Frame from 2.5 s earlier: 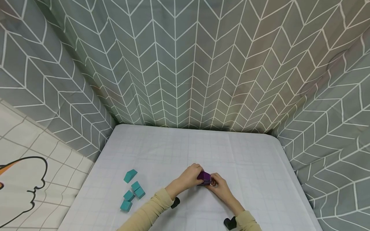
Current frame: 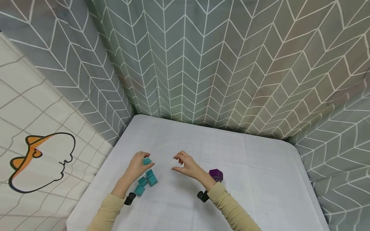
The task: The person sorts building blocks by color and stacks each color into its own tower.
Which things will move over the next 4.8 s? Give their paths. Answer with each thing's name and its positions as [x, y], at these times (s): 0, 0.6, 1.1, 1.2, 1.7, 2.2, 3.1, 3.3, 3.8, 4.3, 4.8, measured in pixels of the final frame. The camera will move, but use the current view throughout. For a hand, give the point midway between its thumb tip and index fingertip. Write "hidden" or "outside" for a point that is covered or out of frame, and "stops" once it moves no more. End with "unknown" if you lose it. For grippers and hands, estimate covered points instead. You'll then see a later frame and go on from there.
teal cube: [153, 180] [152, 179] [154, 179] [154, 178] [157, 176] [164, 172] [190, 187] [193, 189] [200, 192] stops
left hand: [149, 161] [145, 174] [148, 172] [150, 173] [155, 177] [163, 175] [189, 190] [193, 192] [199, 195] stops
right hand: [171, 165] [151, 183] [151, 182] [152, 182] [156, 180] [164, 176] [189, 191] [193, 193] [199, 195] stops

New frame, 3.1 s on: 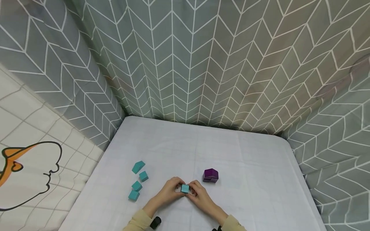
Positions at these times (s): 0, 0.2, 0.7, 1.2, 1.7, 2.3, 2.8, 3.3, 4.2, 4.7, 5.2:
teal cube: [185, 189] [188, 190] [195, 192] stops
teal cube: [143, 176] [143, 176] [143, 176] [143, 176] [143, 176] [143, 176] [143, 176] [143, 175] [151, 160] [163, 162] [175, 175]
left hand: [185, 192] [188, 193] [195, 196] [195, 196] [195, 196] [165, 160] [146, 161] [143, 176] [151, 163] [163, 163] [176, 178]
right hand: [184, 193] [188, 194] [195, 196] stops

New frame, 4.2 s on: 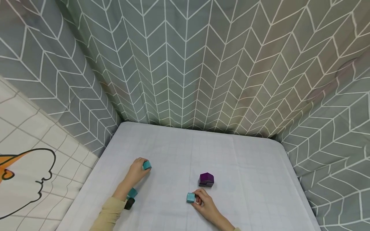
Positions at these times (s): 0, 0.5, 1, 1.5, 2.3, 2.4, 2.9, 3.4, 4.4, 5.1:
teal cube: [147, 165] [158, 166] [170, 180] [178, 191] [183, 196] stops
left hand: [146, 167] [158, 168] [171, 183] [180, 195] [185, 200] [185, 200] [186, 200] [186, 200] [159, 175] [133, 192]

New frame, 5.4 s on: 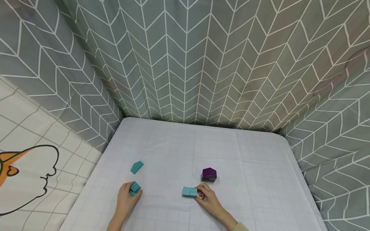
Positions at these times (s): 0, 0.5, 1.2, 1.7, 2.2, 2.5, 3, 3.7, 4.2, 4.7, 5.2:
teal cube: [135, 187] [135, 182] [152, 157] [168, 174] [179, 188] [180, 189] [178, 186] [195, 188] stops
left hand: [135, 189] [135, 183] [152, 159] [168, 177] [180, 192] [180, 193] [179, 189] [196, 192] [196, 193] [196, 194] [197, 190]

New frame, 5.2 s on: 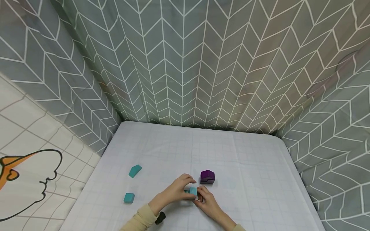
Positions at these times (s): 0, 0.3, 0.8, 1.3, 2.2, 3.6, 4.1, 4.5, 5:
teal cube: [129, 198] [129, 198] [129, 198] [129, 198] [129, 198] [142, 180] [153, 155] [165, 146] [178, 161]
left hand: [195, 192] [192, 182] [167, 168] [144, 179] [130, 200] [139, 184] [151, 158] [162, 149] [177, 165]

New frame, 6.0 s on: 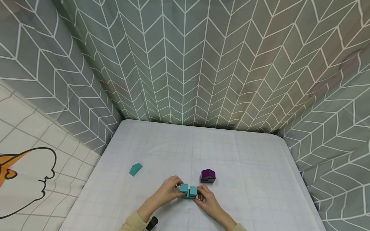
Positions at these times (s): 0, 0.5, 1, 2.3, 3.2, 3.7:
left hand: [183, 193] [184, 194] [185, 195] [156, 173] [133, 166] [133, 169]

